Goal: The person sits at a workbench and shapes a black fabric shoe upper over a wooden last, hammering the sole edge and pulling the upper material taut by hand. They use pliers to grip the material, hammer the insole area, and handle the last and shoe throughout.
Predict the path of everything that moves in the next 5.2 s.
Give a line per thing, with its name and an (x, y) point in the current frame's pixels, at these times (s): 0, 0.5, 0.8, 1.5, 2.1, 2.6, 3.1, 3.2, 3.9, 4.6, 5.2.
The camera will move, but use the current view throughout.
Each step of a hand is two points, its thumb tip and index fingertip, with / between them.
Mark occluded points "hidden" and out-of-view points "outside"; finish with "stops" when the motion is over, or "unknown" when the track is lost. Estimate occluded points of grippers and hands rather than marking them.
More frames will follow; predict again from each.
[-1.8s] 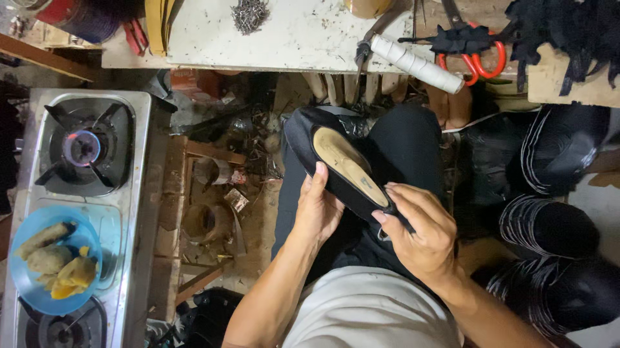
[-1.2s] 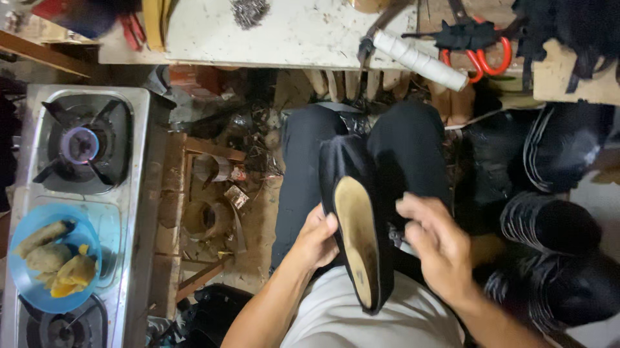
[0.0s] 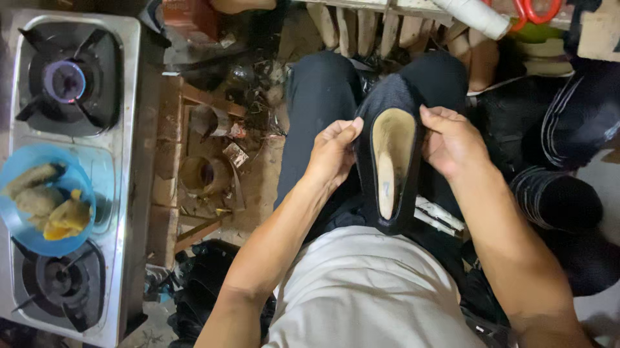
black shoe upper on wooden last: (390, 153) (392, 191) (394, 217) (403, 124) (376, 109) (367, 109) (379, 109) (379, 112) (365, 116) (377, 104) (391, 108)
pliers with white-wrapped handles: (436, 216) (436, 216) (427, 212) (414, 206) (444, 137) (438, 101) (475, 99) (502, 93) (476, 133) (366, 171) (364, 181)
left hand: (356, 124)/(356, 130) (356, 152)/(356, 157) (356, 176)/(367, 173) (378, 154)/(375, 121) (400, 136)/(397, 111) (400, 134)/(397, 109) (407, 134)/(404, 115) (404, 136)/(403, 115) (424, 136)/(425, 102) (333, 140)/(329, 116) (344, 158)/(349, 134)
right hand: (427, 111)/(424, 114) (432, 143)/(436, 145) (437, 178)/(433, 171) (406, 197)/(418, 189) (438, 156)/(427, 142) (424, 119)/(427, 129) (448, 129)/(450, 134) (457, 112)/(448, 116) (448, 142)/(439, 148) (367, 172)/(362, 165) (380, 180)/(381, 156)

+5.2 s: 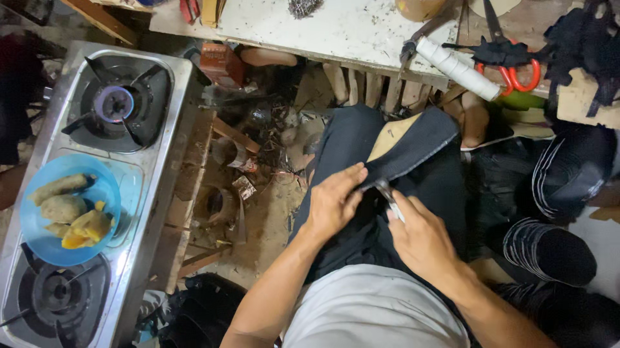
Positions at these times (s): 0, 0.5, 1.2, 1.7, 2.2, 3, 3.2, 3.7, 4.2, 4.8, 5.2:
black shoe upper on wooden last: (402, 150) (396, 145) (395, 146) (399, 146) (400, 152) (366, 200) (378, 194) (409, 192) (408, 198) (418, 201) (415, 201)
pliers with white-wrapped handles: (390, 200) (379, 184) (379, 185) (372, 218) (379, 210) (343, 22) (356, 36) (442, 179) (440, 186) (455, 184) (459, 192)
left hand: (357, 192)/(363, 170) (352, 178)/(354, 155) (356, 180)/(357, 143) (354, 193)/(363, 159) (347, 200)/(361, 165) (364, 182)/(358, 161) (377, 185)/(371, 161) (422, 176)/(415, 144) (421, 169)/(429, 147) (436, 187)/(433, 153) (435, 177)/(438, 155)
right hand: (391, 214)/(392, 191) (385, 199)/(389, 189) (377, 190)/(387, 191) (372, 224)/(361, 217) (380, 219)/(376, 201) (359, 42)/(356, 38) (366, 57)/(363, 52) (452, 195)/(435, 173) (457, 205)/(445, 167) (486, 205)/(459, 170) (464, 208)/(456, 175)

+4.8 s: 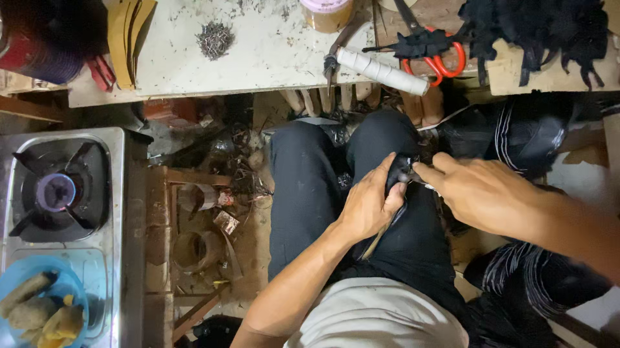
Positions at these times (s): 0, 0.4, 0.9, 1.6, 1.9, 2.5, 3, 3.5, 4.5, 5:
black shoe upper on wooden last: (387, 205) (385, 206) (383, 211) (392, 212) (387, 213) (388, 213) (385, 219) (387, 219) (376, 221) (356, 223)
pliers with white-wrapped handles: (418, 179) (425, 185) (424, 185) (433, 188) (424, 190) (424, 197) (417, 207) (419, 212) (397, 220) (371, 228)
left hand: (400, 188)/(391, 153) (397, 178)/(396, 153) (394, 177)/(396, 158) (403, 184)/(402, 161) (401, 178)/(407, 158) (403, 182)/(406, 164) (401, 184)/(409, 172) (395, 192)/(400, 173) (376, 199)/(388, 179) (340, 203)/(354, 185)
right hand: (452, 194)/(419, 163) (434, 200)/(418, 169) (435, 201)/(417, 165) (437, 201)/(426, 178) (436, 206)/(429, 175) (428, 211)/(425, 181) (419, 222)/(426, 192) (416, 229)/(415, 204) (399, 232)/(404, 216) (381, 242)/(377, 211)

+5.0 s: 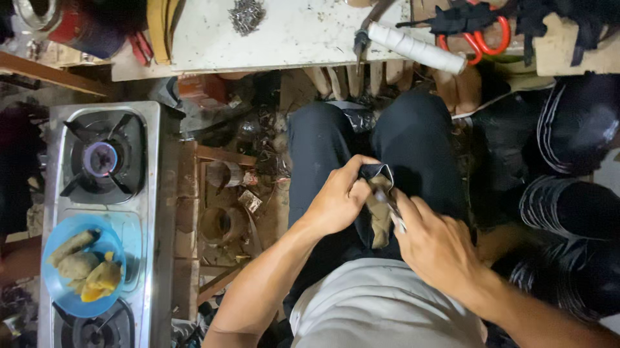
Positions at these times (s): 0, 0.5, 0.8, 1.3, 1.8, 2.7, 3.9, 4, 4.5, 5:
black shoe upper on wooden last: (376, 206) (377, 198) (376, 185) (383, 185) (385, 191) (386, 187) (385, 187) (382, 187) (366, 195) (377, 188)
pliers with white-wrapped handles: (391, 211) (419, 252) (419, 252) (419, 252) (419, 252) (419, 252) (419, 252) (419, 252) (419, 252) (409, 249)
hammer with white-wrapped handle: (407, 44) (407, 44) (387, 37) (483, 161) (413, 148) (465, 193) (421, 143) (428, 114) (382, 39) (395, 48)
left hand: (361, 185)/(377, 167) (368, 163)/(377, 156) (358, 125)/(386, 131) (356, 115)/(401, 135) (354, 114)/(400, 129) (354, 114)/(402, 130) (354, 117)/(396, 124) (366, 123)/(391, 121) (363, 146)/(363, 135) (379, 164)/(378, 147)
right hand: (400, 226)/(399, 196) (413, 156)/(424, 129) (395, 62)/(395, 31) (415, 165)/(422, 154) (417, 174)/(424, 166) (418, 183)/(421, 178) (419, 160)/(427, 146) (422, 134)/(431, 116) (399, 81)/(401, 53) (420, 253)/(417, 246)

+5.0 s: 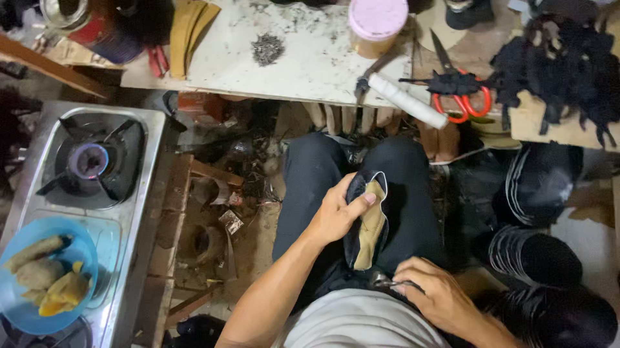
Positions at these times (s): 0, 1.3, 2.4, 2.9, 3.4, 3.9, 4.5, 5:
black shoe upper on wooden last: (367, 220) (383, 223) (372, 207) (363, 208) (367, 206) (364, 209) (358, 214) (356, 216)
pliers with white-wrapped handles: (392, 283) (417, 232) (413, 231) (387, 220) (385, 217) (378, 224) (378, 238) (379, 248)
left hand: (371, 198)/(370, 182) (391, 224)/(383, 193) (377, 218)/(371, 178) (353, 202)/(360, 170) (350, 208)/(355, 176) (346, 208)/(349, 183) (349, 225)/(351, 194) (348, 234)/(351, 204)
right hand: (401, 289)/(399, 282) (416, 247)/(412, 209) (415, 247)/(394, 221) (395, 220)/(378, 186) (396, 223)/(376, 186) (387, 230)/(372, 194) (391, 251)/(373, 212) (390, 263)/(374, 225)

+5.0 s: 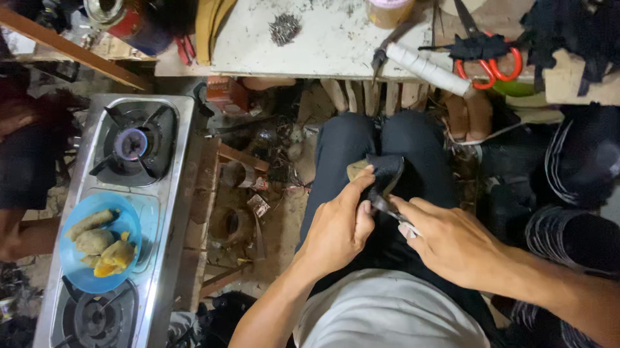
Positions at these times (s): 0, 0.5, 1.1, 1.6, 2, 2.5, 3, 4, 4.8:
black shoe upper on wooden last: (374, 186) (376, 190) (374, 189) (375, 191) (373, 186) (369, 186) (380, 205) (388, 200) (387, 195)
pliers with white-wrapped handles: (397, 217) (394, 225) (395, 235) (397, 257) (384, 237) (378, 224) (401, 257) stops
hammer with white-wrapped handle: (419, 65) (419, 65) (419, 65) (419, 65) (419, 65) (419, 65) (419, 65) (496, 215) (427, 163)
left hand: (365, 204)/(369, 175) (366, 210)/(369, 180) (368, 217)/(369, 191) (363, 225)/(364, 203) (359, 218)/(356, 204) (342, 199)/(346, 192) (367, 156)/(362, 160) (398, 142)/(403, 146) (377, 121)/(407, 147)
right hand: (410, 235)/(393, 198) (402, 241)/(393, 205) (394, 248)/(389, 219) (394, 260)/(384, 262) (381, 246)/(388, 247) (377, 235)/(384, 233) (412, 151)/(418, 133) (461, 218)/(457, 212) (436, 179)/(437, 162)

